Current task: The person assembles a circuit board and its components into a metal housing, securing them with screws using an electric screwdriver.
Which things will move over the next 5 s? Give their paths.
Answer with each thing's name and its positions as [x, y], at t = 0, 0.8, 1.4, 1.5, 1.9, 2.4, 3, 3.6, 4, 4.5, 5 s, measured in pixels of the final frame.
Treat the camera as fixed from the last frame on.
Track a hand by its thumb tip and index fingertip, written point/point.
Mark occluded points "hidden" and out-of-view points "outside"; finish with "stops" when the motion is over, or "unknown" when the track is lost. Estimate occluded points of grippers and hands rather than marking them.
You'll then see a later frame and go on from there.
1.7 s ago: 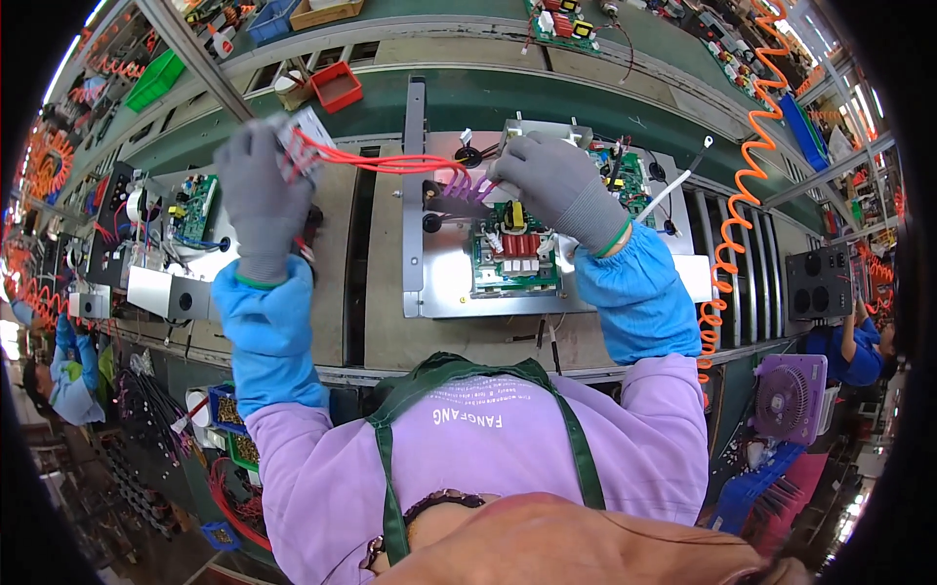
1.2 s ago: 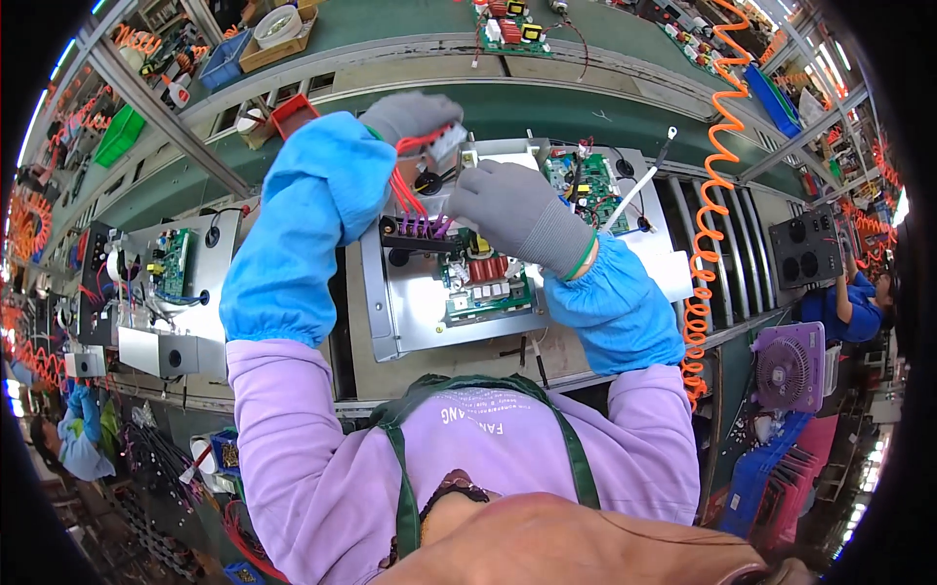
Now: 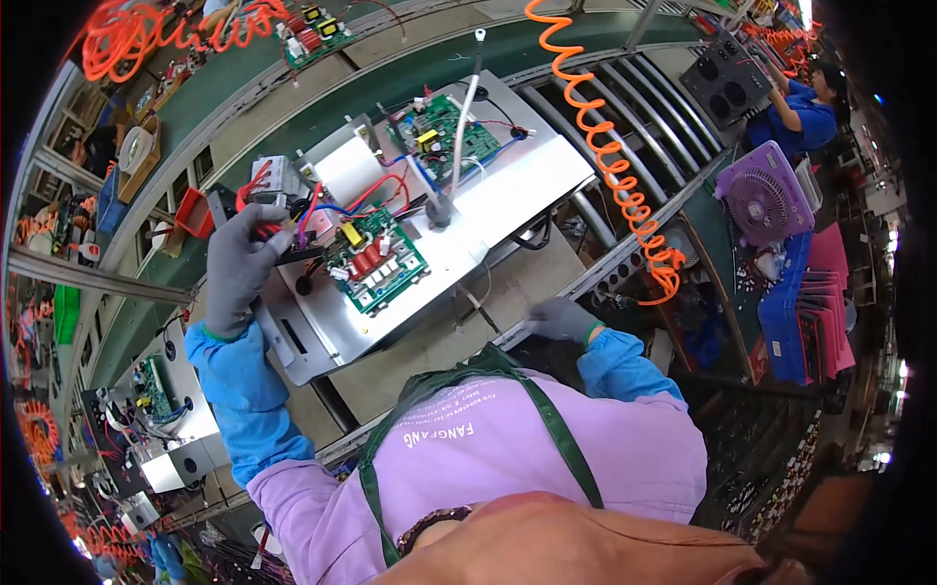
pneumatic screwdriver with orange coiled hose: hidden hidden [613, 301] [605, 296] [639, 302] [514, 230] [445, 193] [285, 99] [255, 137] [263, 131] [268, 138]
black terminal block with wires: [290, 247] [272, 244] [283, 256] [283, 256] [288, 253] [293, 250] [301, 249] [302, 254] [303, 234] [302, 238] [306, 224]
left hand: [287, 236]/[281, 219] [265, 239]/[256, 221] [270, 248]/[264, 228] [272, 246]/[265, 225] [284, 235]/[278, 212] [288, 229]/[280, 206] [293, 229]/[285, 202] [294, 249]/[280, 231] [289, 238]/[273, 227] [292, 242]/[288, 237] [300, 229]/[295, 224]
right hand: [534, 333]/[538, 323] [551, 298]/[552, 283] [602, 310]/[605, 298] [602, 312]/[604, 302] [652, 312]/[650, 301] [536, 207]/[546, 170] [442, 266]/[392, 214] [245, 88]/[219, 51] [215, 141]/[219, 121] [224, 137]/[208, 96] [237, 140]/[228, 114]

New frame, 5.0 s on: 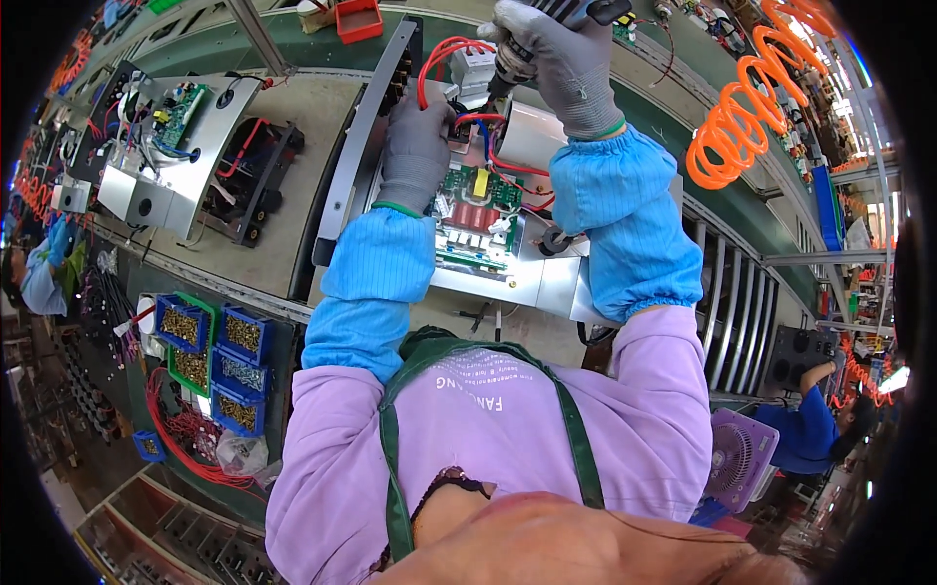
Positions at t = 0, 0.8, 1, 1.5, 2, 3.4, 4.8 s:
pneumatic screwdriver with orange coiled hose: [527, 41] [516, 48] [515, 44] [518, 43] [515, 38] [509, 33] [489, 30]
right hand: [505, 11]/outside [497, 34]/outside [485, 33]/[500, 1] [472, 48]/[493, 10] [468, 37]/[481, 18] [463, 40]/[468, 27] [440, 50]/[445, 46]

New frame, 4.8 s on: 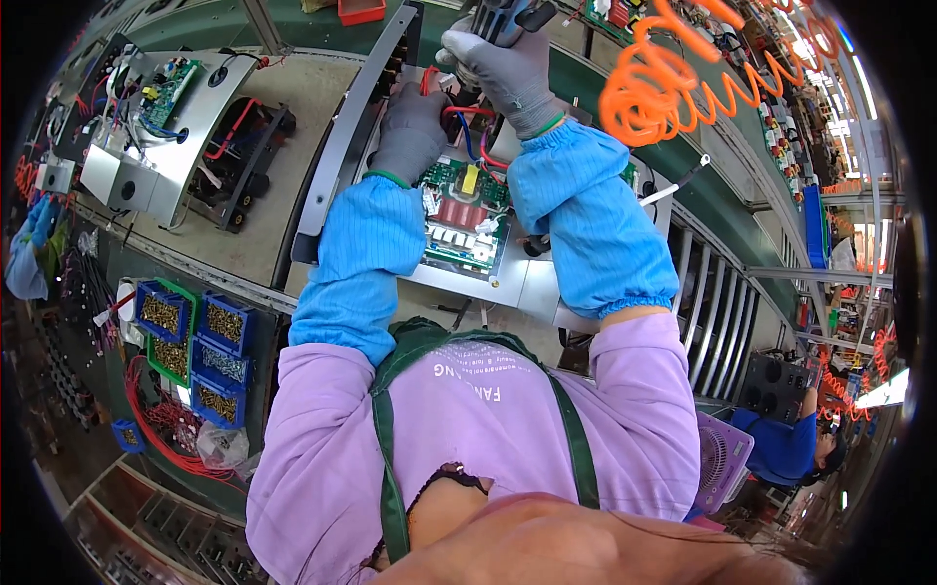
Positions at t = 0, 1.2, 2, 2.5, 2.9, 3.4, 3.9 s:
pneumatic screwdriver with orange coiled hose: [498, 26] [448, 9] [442, 20] [436, 22] [425, 14] [444, 26] [477, 18]
black terminal block with wires: [448, 121] [430, 121] stops
left hand: [437, 125]/[441, 108] [432, 140]/[442, 121] [430, 144]/[435, 126] stops
right hand: [445, 42]/[450, 39] [391, 39]/[397, 1] [376, 58]/[381, 24] [381, 59]/[376, 19] [367, 52]/[370, 23] [376, 62]/[376, 17] [412, 45]/[410, 13]

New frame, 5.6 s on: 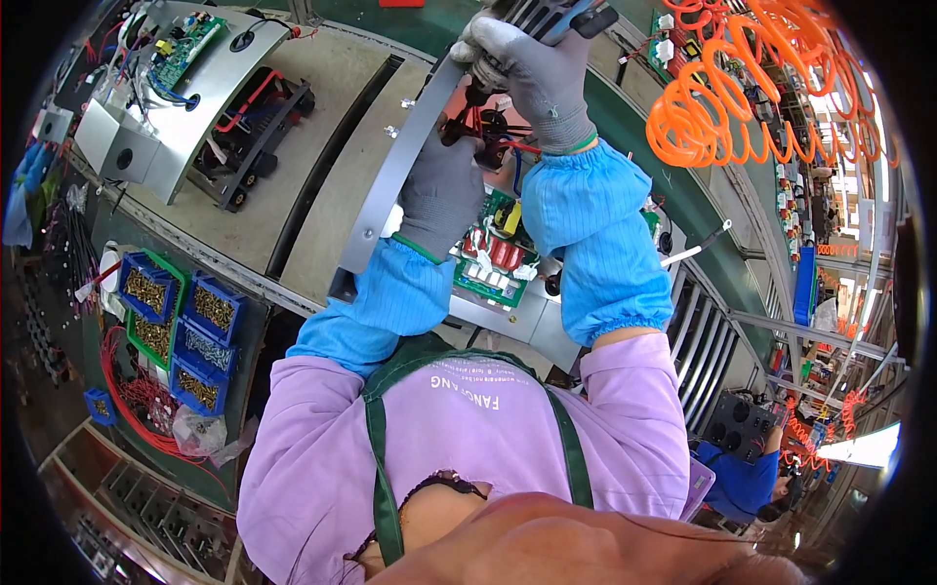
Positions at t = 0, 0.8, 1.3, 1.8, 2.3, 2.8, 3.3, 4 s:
pneumatic screwdriver with orange coiled hose: [527, 29] [536, 36] [548, 36] [520, 59] [539, 30] [529, 36] [538, 35] [591, 37]
left hand: [467, 164]/[474, 146] [460, 196]/[446, 182] [465, 195]/[457, 184] [464, 193]/[452, 178] [465, 195]/[455, 177] [464, 198]/[453, 182] stops
right hand: [475, 33]/outside [496, 24]/outside [491, 51]/[487, 18] [446, 84]/[452, 37] [485, 42]/[498, 8] [470, 55]/[478, 29] [474, 55]/[480, 32] [556, 5]/outside

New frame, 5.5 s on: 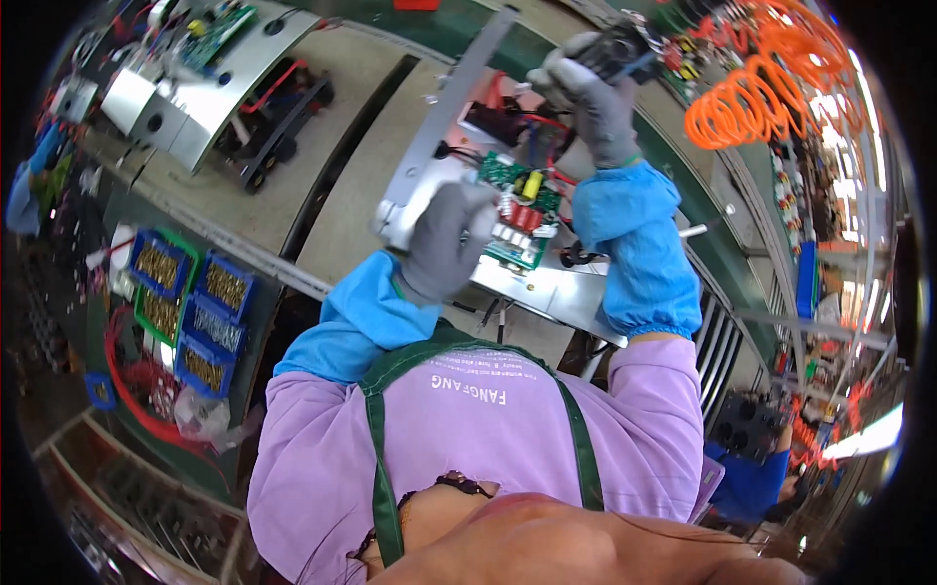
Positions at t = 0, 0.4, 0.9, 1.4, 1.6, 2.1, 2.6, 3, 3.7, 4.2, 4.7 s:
pneumatic screwdriver with orange coiled hose: [612, 58] [635, 62] [636, 66] [614, 75] [603, 75] [654, 104] [762, 211] [764, 270] [720, 263] [709, 248] [665, 171]
left hand: [491, 218]/[487, 199] [278, 288]/[274, 283] [241, 293]/[226, 283] [229, 292]/[216, 283] [219, 299]/[206, 292] [213, 297]/[203, 292] [201, 304]/[193, 303] [251, 282]/[253, 284] [450, 216]/[480, 218] [455, 208]/[485, 215] [492, 255]/[500, 233]
right hand: [569, 67]/[571, 48] [596, 61]/[594, 34] [583, 64]/[585, 44] [585, 62]/[596, 47] [579, 59]/[590, 39] [682, 75]/[701, 49] [748, 182]/[772, 129] [777, 265]/[799, 189] [706, 253]/[711, 176] [682, 236]/[671, 160] [601, 158]/[605, 101]

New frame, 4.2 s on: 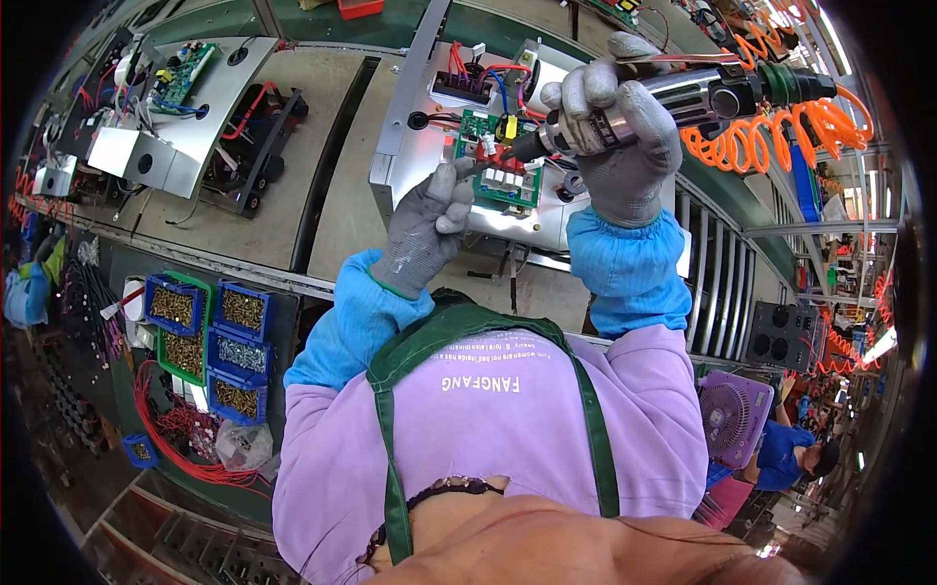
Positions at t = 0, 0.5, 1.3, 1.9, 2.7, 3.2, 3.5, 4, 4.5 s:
pneumatic screwdriver with orange coiled hose: [666, 105] [605, 61] [536, 48] [539, 45] [569, 67] [625, 69] [645, 80] [649, 81] [595, 62]
left hand: [439, 165]/[469, 166] [485, 199]/[488, 180] [502, 188]/[498, 169] [500, 188]/[493, 173] [443, 162]/[474, 166] [429, 165]/[472, 164] [441, 176]/[465, 168] [438, 171]/[462, 162] [448, 198]/[460, 187]
right hand: [637, 101]/[603, 45] [547, 67]/[534, 23] [467, 74]/[477, 45] [490, 65]/[483, 36] [518, 57]/[509, 40] [577, 81]/[535, 27] [628, 60]/[586, 26] [636, 68]/[588, 57] [546, 66]/[535, 28]

